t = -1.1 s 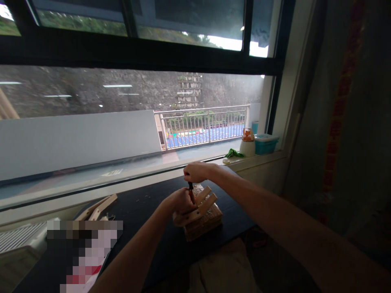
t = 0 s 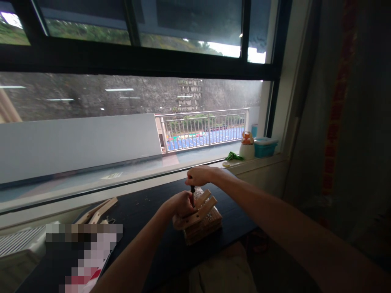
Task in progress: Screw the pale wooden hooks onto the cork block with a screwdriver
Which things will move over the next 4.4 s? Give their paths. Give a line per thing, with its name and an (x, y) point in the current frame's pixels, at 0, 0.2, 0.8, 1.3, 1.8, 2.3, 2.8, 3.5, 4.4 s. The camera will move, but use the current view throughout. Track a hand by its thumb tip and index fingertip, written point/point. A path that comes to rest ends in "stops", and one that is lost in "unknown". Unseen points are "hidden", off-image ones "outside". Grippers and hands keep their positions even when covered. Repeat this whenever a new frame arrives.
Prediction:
black-handled screwdriver: (192, 189) (191, 189) (191, 188) (193, 189) (194, 188) (198, 189) (201, 191) (200, 192) (197, 191)
left hand: (196, 208)/(194, 206) (196, 209)/(195, 207) (196, 209)/(195, 207) (196, 208)/(195, 205) (184, 199)/(186, 199) (175, 208)/(181, 207) (180, 204)/(190, 218) (182, 210)/(180, 233) (184, 209)/(186, 224)
right hand: (188, 186)/(188, 181) (186, 186)/(186, 182) (187, 184)/(187, 180) (189, 184)/(190, 179) (189, 183)/(193, 184) (194, 183)/(198, 186) (197, 187)/(202, 190) (193, 186)/(200, 187) (194, 188)/(196, 188)

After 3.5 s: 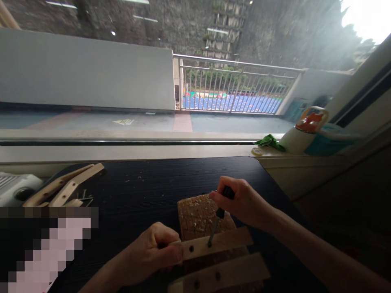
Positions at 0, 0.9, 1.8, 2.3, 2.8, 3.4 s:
black-handled screwdriver: (221, 211) (219, 219) (219, 210) (215, 233) (226, 229) (229, 236)
left hand: (184, 251)/(174, 272) (187, 253)/(186, 265) (203, 253)/(207, 239) (205, 254)/(210, 236) unknown
right hand: (211, 195)/(222, 201) (213, 208)/(219, 212) (210, 198)/(219, 202) (209, 218)/(220, 233) (219, 226)/(227, 231) (231, 243)/(235, 247)

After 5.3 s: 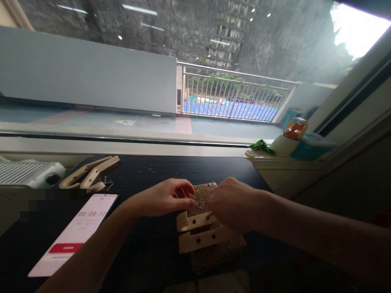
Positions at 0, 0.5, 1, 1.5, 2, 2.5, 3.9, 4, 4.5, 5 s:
black-handled screwdriver: (214, 213) (212, 212) (210, 210) (211, 204) (212, 201) (213, 202) (214, 199) stops
left hand: (197, 205)/(197, 199) (180, 233)/(187, 219) (183, 232)/(186, 225) (183, 233)/(186, 229) (183, 232)/(185, 228) (184, 232)/(185, 229) (182, 230)/(185, 225) stops
right hand: (225, 214)/(225, 218) (221, 214)/(221, 216) (217, 210)/(219, 218) (222, 206)/(222, 212) (223, 200)/(216, 203) (219, 201)/(223, 205) (216, 196)/(215, 199) (219, 197)/(213, 197) (212, 191)/(214, 196) (217, 192)/(213, 198)

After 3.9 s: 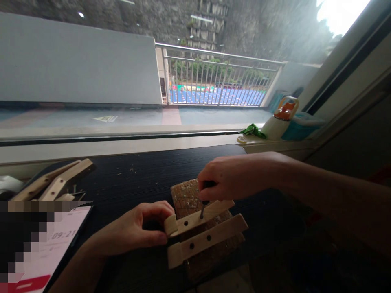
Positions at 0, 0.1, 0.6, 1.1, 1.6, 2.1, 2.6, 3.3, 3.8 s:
right hand: (207, 196)/(207, 198) (210, 197)/(204, 196) (201, 191)/(205, 195) (207, 191)/(204, 197) (216, 191)/(204, 198) (208, 197)/(210, 203) (208, 199)/(213, 204) (205, 196)/(213, 205) (215, 193)/(215, 202)

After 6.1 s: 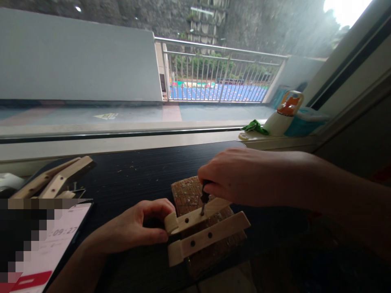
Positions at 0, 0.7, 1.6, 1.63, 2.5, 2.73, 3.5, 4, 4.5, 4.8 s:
black-handled screwdriver: (205, 196) (207, 197) (207, 200) (207, 200) (227, 194) (222, 195) (211, 199) (207, 200) stops
right hand: (213, 187)/(223, 198) (213, 187)/(227, 201) (216, 194)/(228, 203) (216, 195)/(227, 204) (226, 196)/(227, 191) (229, 194)/(226, 187) (213, 193)/(211, 185) (210, 197)/(203, 181) (208, 198)/(201, 182) (212, 200)/(200, 182)

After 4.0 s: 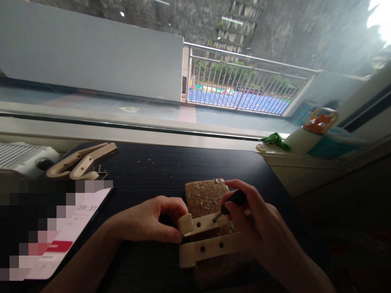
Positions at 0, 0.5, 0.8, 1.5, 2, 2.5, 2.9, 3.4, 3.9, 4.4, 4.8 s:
right hand: (231, 205)/(225, 187) (229, 205)/(222, 187) (232, 209)/(221, 187) (233, 208)/(224, 189) (234, 208)/(224, 190) (235, 208)/(224, 193) (234, 204)/(225, 190) (233, 203)/(225, 192) (236, 205)/(223, 190) (238, 204)/(225, 192) (235, 202)/(229, 195)

